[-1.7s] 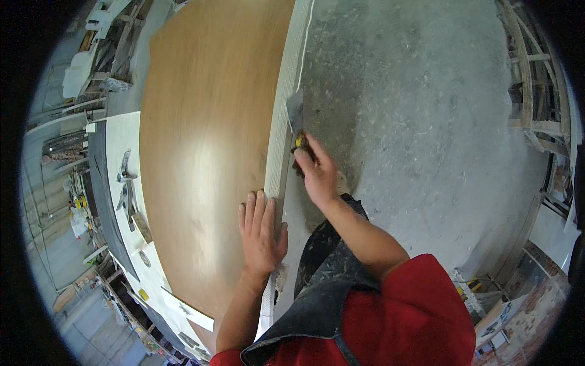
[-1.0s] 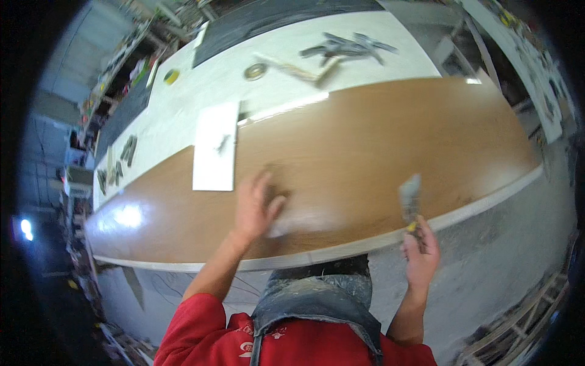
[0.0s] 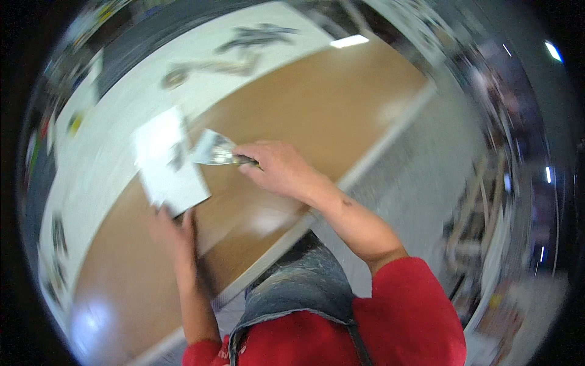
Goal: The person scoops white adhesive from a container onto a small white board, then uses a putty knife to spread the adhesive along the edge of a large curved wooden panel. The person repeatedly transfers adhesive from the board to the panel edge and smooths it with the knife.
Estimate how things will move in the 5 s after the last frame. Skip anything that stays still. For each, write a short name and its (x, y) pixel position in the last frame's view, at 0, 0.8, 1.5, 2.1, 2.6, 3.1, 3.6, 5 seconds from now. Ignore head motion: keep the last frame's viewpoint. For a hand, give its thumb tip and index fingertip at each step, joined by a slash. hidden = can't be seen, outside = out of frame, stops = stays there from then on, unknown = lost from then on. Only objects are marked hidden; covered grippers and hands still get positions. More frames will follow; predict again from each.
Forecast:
putty knife with yellow and black handle: (231, 157) (399, 134) (385, 147) (397, 135) (374, 164) (365, 159) (371, 187) (368, 199)
left hand: (190, 212)/(164, 205) (315, 203)/(317, 179) (314, 204)/(319, 180) (314, 204)/(320, 179) (314, 203)/(318, 179) (318, 201)/(322, 176) (327, 216)/(320, 183) (289, 222)/(285, 197)
right hand: (245, 165)/(238, 148) (398, 137)/(396, 135) (384, 153)/(385, 149) (396, 141)/(395, 138) (373, 170)/(376, 166) (363, 165)/(364, 161) (367, 193)/(371, 187) (366, 207)/(362, 199)

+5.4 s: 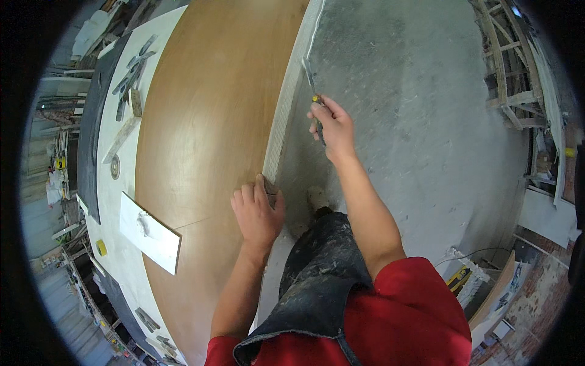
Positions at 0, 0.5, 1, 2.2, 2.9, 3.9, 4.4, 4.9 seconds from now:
putty knife with yellow and black handle: (314, 94) (309, 148) (296, 144) (295, 192) (346, 182) (220, 213) (292, 191) (301, 199)
left hand: (275, 195)/(259, 176) (277, 193)/(259, 173) (259, 186)/(259, 174) (257, 182)/(258, 172) (260, 206)/(253, 185) (180, 249)/(171, 250) (254, 202)/(255, 182) (255, 203)/(256, 182)
right hand: (314, 105)/(314, 97) (308, 161)/(314, 147) (296, 158)/(299, 143) (295, 207)/(301, 189) (337, 200)/(345, 182) (234, 230)/(230, 203) (294, 207)/(296, 190) (302, 212)/(308, 195)

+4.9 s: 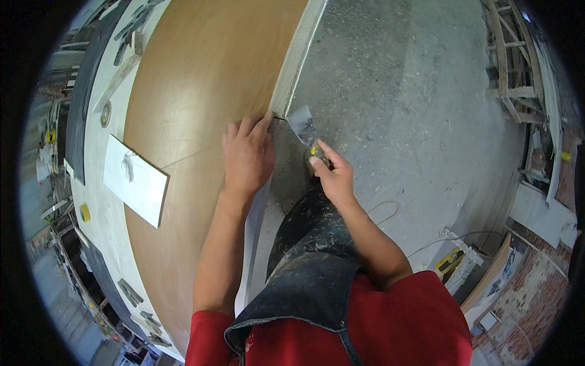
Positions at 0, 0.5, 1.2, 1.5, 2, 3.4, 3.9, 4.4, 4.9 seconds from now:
putty knife with yellow and black handle: (312, 145) (207, 178) (180, 195) (309, 184) (295, 155) (274, 216) (285, 237) (260, 252) (303, 253)
left hand: (264, 139)/(269, 113) (180, 205)/(159, 202) (172, 205)/(156, 206) (251, 239)/(231, 220) (257, 240)/(252, 221) (252, 276)/(241, 262) (250, 284)/(238, 272) (244, 290)/(236, 280) (225, 274)/(205, 259)
right hand: (313, 159)/(319, 142) (223, 185)/(209, 160) (199, 200)/(197, 186) (307, 199)/(303, 180) (292, 172)/(296, 152) (271, 231)/(276, 211) (283, 253)/(287, 234) (261, 263)/(263, 247) (294, 268)/(295, 251)

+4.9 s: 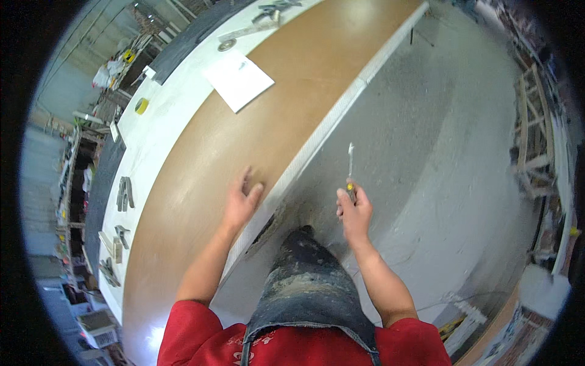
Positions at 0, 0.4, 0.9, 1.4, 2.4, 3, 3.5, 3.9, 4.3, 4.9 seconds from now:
putty knife with yellow and black handle: (351, 182) (280, 80) (274, 62) (313, 146) (211, 278) (156, 304) (169, 308) (172, 319) (186, 324) (302, 209)
small white mixing board: (239, 80) (240, 81) (240, 82) (155, 121) (160, 288) (153, 288) (145, 281) (147, 283) (154, 279) (160, 264)
left hand: (262, 188)/(249, 169) (243, 106)/(239, 108) (229, 104)/(235, 101) (147, 173)/(149, 152) (156, 326)/(154, 301) (136, 297)/(145, 286) (135, 300)/(141, 287) (135, 301)/(141, 288) (137, 298)/(145, 285) (132, 289)/(143, 275)
right hand: (339, 192)/(342, 184) (279, 92)/(288, 90) (263, 74)/(263, 76) (318, 153)/(313, 151) (218, 284)/(209, 268) (162, 313)/(154, 301) (180, 316)/(167, 308) (183, 330)/(171, 319) (198, 336)/(188, 325) (301, 217)/(302, 208)

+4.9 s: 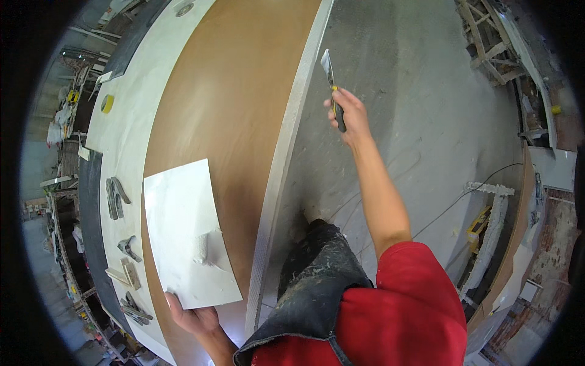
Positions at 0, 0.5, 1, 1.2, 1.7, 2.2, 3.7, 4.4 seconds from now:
putty knife with yellow and black handle: (333, 87) (321, 109) (326, 138) (327, 84) (318, 134) (296, 156) (304, 175) (301, 225)
small white mixing board: (188, 235) (188, 235) (188, 228) (187, 229) (189, 233) (190, 244) (189, 297) (188, 292)
left hand: (165, 293)/(171, 267) (164, 291)/(170, 268) (162, 286)/(170, 260) (160, 289)/(168, 261) (161, 289)/(170, 266) (167, 301)/(173, 277) (180, 342)/(182, 322) (176, 340)/(178, 319)
right hand: (336, 93)/(331, 89) (322, 121)/(324, 110) (326, 152)/(330, 139) (330, 92)/(327, 86) (318, 146)/(321, 136) (294, 170)/(300, 155) (306, 188)/(305, 173) (298, 240)/(304, 223)

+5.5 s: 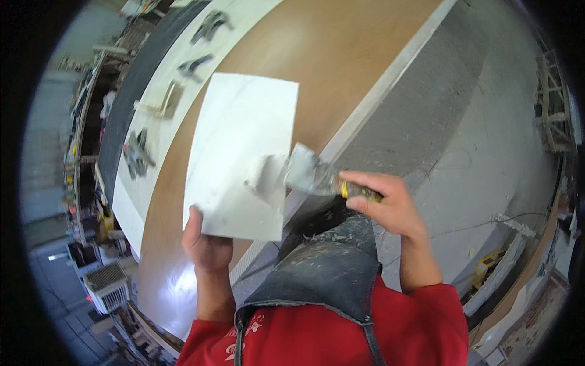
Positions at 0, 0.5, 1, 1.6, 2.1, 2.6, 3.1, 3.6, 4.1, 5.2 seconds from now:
putty knife with yellow and black handle: (336, 185) (289, 258) (400, 109) (367, 147) (363, 127) (320, 194) (244, 283) (350, 167) (328, 185) (298, 212)
small white mixing board: (241, 156) (211, 201) (213, 184) (212, 183) (206, 191) (209, 198) (183, 227) (188, 218) (190, 213) (191, 224)
left hand: (191, 209)/(207, 186) (180, 243)/(193, 222) (168, 236)/(186, 214) (167, 232)/(182, 210) (163, 237)/(177, 217) (170, 241)/(182, 223) (165, 264)/(174, 244) (154, 259)/(167, 240) (156, 254)/(168, 236) (157, 265)/(168, 247)
right hand: (352, 198)/(345, 168) (304, 272)/(292, 253) (399, 117)/(397, 109) (363, 157)/(372, 148) (357, 139)/(365, 128) (320, 214)/(325, 191) (257, 296)/(247, 280) (346, 178)/(348, 165) (321, 197)/(333, 185) (290, 223)/(304, 210)

